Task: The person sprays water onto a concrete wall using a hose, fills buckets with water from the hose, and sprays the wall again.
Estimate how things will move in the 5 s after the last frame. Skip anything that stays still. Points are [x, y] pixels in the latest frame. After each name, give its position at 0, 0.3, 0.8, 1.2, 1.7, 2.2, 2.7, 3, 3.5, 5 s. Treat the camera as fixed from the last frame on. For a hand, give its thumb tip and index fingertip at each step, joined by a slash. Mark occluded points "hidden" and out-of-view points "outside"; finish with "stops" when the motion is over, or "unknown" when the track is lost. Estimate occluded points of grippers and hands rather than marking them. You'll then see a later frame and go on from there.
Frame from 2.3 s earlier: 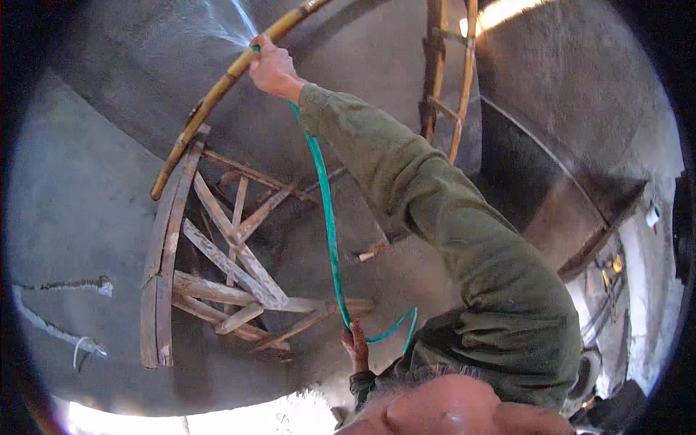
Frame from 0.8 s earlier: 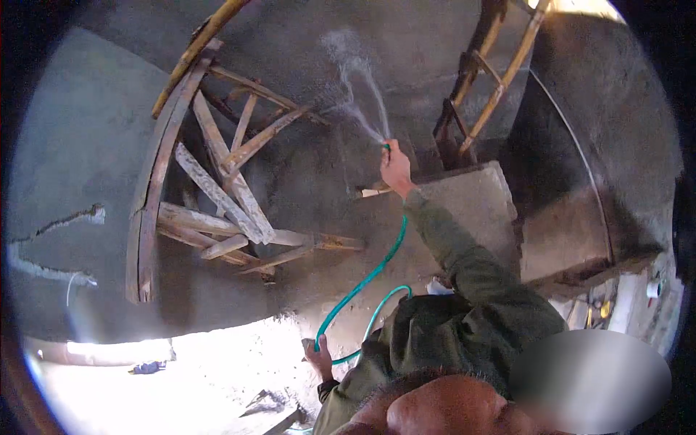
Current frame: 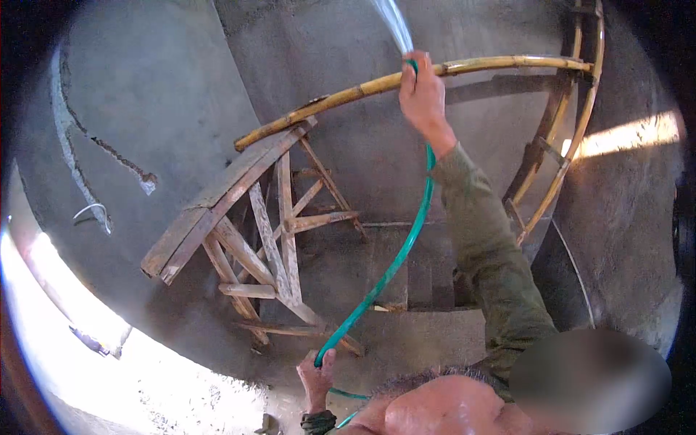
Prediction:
green garden hose: [408, 245] [399, 229] [380, 226] [382, 224] [408, 240] [420, 271] [416, 307] [407, 331] [386, 429] outside
left hand: [332, 353]/[323, 364] [328, 339]/[324, 349] [321, 338]/[320, 349] [321, 340]/[315, 355] [324, 347]/[324, 360] [339, 364]/[331, 377] [346, 385]/[341, 397] [349, 399]/[347, 411] outside unknown
right hand: [407, 68]/[410, 58] [396, 9]/outside [362, 1]/outside [350, 15]/[353, 3] [383, 60]/[386, 49] [414, 116]/[416, 107] [439, 172]/[439, 162] [441, 206]/[444, 195] [420, 343]/[419, 342] outside

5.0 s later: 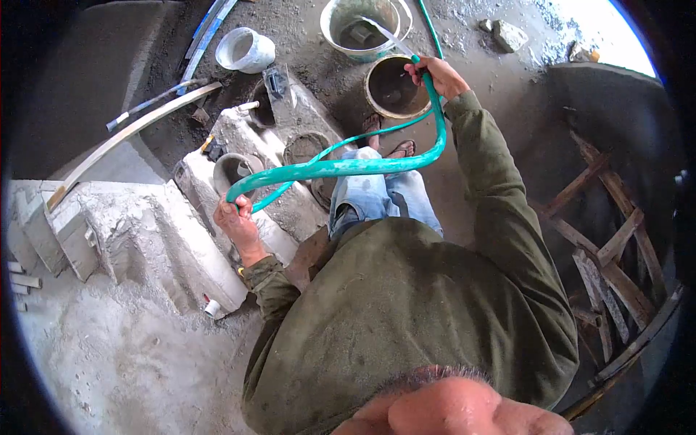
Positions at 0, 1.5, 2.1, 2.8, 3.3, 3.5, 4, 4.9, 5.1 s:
green garden hose: [353, 167] [339, 85] [344, 99] [360, 135] [380, 143] [389, 152] [382, 148] [379, 149] [378, 152]
left hand: [221, 203]/[240, 205] [214, 157]/[228, 172] [230, 162]/[239, 175] [251, 162]/[260, 174] [266, 160]/[274, 170] [269, 166]/[279, 175] [270, 175]/[282, 183] [265, 167]/[277, 176] [261, 167]/[275, 177]
right hand: [418, 63]/[413, 65] [403, 30]/[399, 30] [414, 36]/[408, 39] [440, 42]/[433, 32] [450, 58]/[444, 50] [455, 65]/[450, 59] [460, 73]/[461, 71] [449, 75]/[445, 69] [446, 75]/[441, 68]

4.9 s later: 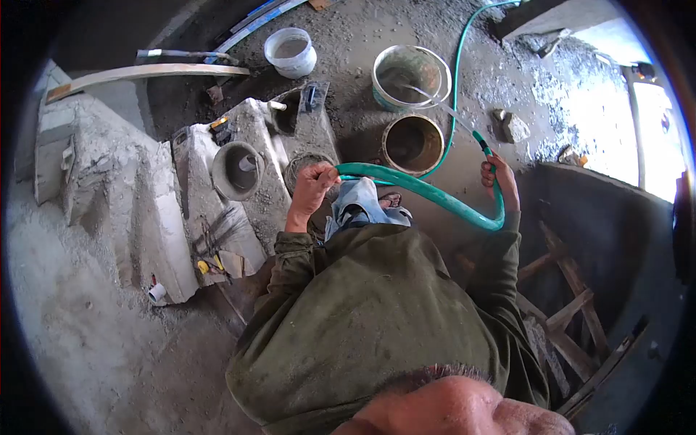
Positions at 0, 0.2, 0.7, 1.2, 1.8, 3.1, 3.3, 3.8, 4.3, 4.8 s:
green garden hose: [430, 192] [428, 194] [427, 196] [429, 199] [424, 178] [418, 192] [414, 193] [431, 162] [441, 136] [436, 158]
left hand: [337, 169]/[337, 181] [332, 167]/[334, 181] [334, 162]/[336, 176] [334, 163]/[336, 176] [332, 161]/[335, 175] [320, 157]/[325, 171] [313, 148]/[318, 160] [361, 139]/[354, 143] [415, 115]/[400, 124] [383, 101]/[374, 121]
right hand: [489, 156]/[487, 150] [487, 155]/[484, 148] [491, 161]/[487, 150] [500, 162]/[496, 152] [490, 162]/[488, 158] [490, 166]/[485, 161] [485, 167]/[482, 170] [463, 184]/[465, 190] [455, 172]/[460, 174] [458, 200]/[465, 202]

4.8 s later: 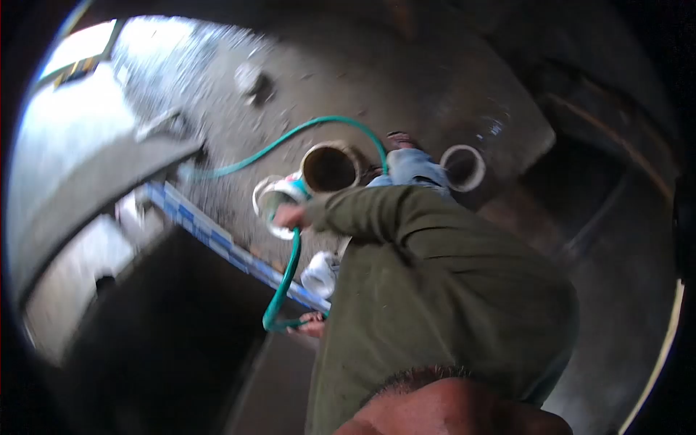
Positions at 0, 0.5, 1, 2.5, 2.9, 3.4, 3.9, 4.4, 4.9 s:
green garden hose: [285, 283] [315, 278] [311, 274] [263, 260] [262, 270] [291, 280] [291, 278] [289, 280] [287, 275]
left hand: [280, 327]/[293, 318] [303, 330]/[319, 319] [311, 320]/[314, 314] [253, 271]/[267, 266] [251, 281]/[267, 276] [276, 315]/[291, 306] [281, 315]/[293, 305] [281, 316]/[295, 307] [285, 315]/[299, 306]
right hand: [298, 239]/[295, 229] [285, 216]/[285, 218] [295, 228]/[295, 222] [293, 219]/[291, 218] [296, 231]/[293, 229] [282, 238]/[283, 239] [271, 238]/[274, 235] [266, 239]/[269, 236] [273, 234]/[277, 236]

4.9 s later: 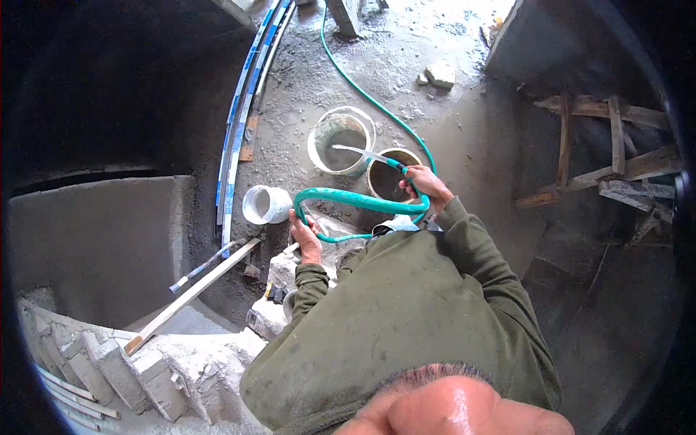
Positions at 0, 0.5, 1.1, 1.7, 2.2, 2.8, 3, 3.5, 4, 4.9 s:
green garden hose: [357, 200] [359, 194] [354, 191] [350, 186] [348, 188] [350, 196] [352, 196] [354, 202] [348, 197] [346, 205]
left hand: [287, 212]/[307, 224] [291, 212]/[309, 222] [289, 215]/[308, 225] [287, 215]/[304, 224] [288, 216]/[306, 226] [287, 219]/[308, 227] [287, 219]/[307, 227] [285, 219]/[303, 227] [282, 216]/[302, 228] [283, 228]/[301, 234]
right hand: [407, 172]/[403, 176] [410, 177]/[407, 182] [405, 172]/[399, 170] [399, 175]/[394, 166] [396, 175]/[391, 172] [398, 177]/[392, 175] [401, 177]/[394, 175] [400, 173]/[398, 182] [393, 174]/[392, 183] [394, 163]/[388, 162]

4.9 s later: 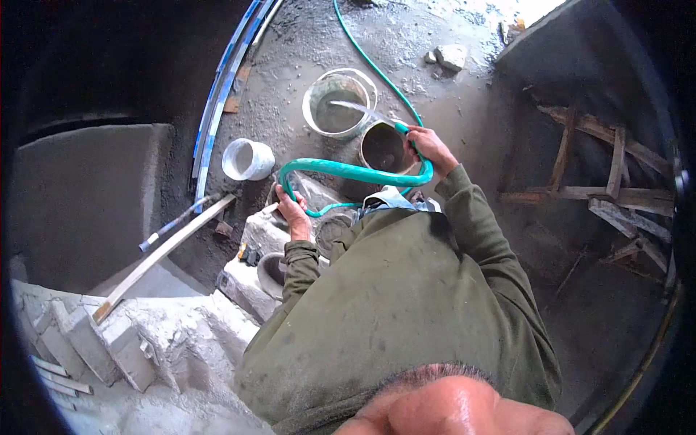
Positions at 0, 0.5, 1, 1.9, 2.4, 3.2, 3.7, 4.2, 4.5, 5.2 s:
green garden hose: [350, 172] [355, 168] [351, 164] [456, 138] [476, 167] [469, 130] [476, 115] [476, 111] stops
left hand: [274, 188]/[294, 197] [274, 199]/[295, 206] [280, 219]/[303, 222] [429, 246]/[438, 244] [479, 267]/[490, 262] [514, 234]/[517, 226] [536, 202]/[537, 199] [540, 201]/[541, 197] [541, 203]/[543, 198] [544, 202]/[547, 197]
right hand: [410, 136]/[402, 135] [404, 116]/[397, 114] [388, 93]/[381, 93] [417, 59]/[414, 64] [414, 70]/[420, 71] [373, 65]/[381, 65] [374, 61]/[380, 62] stops

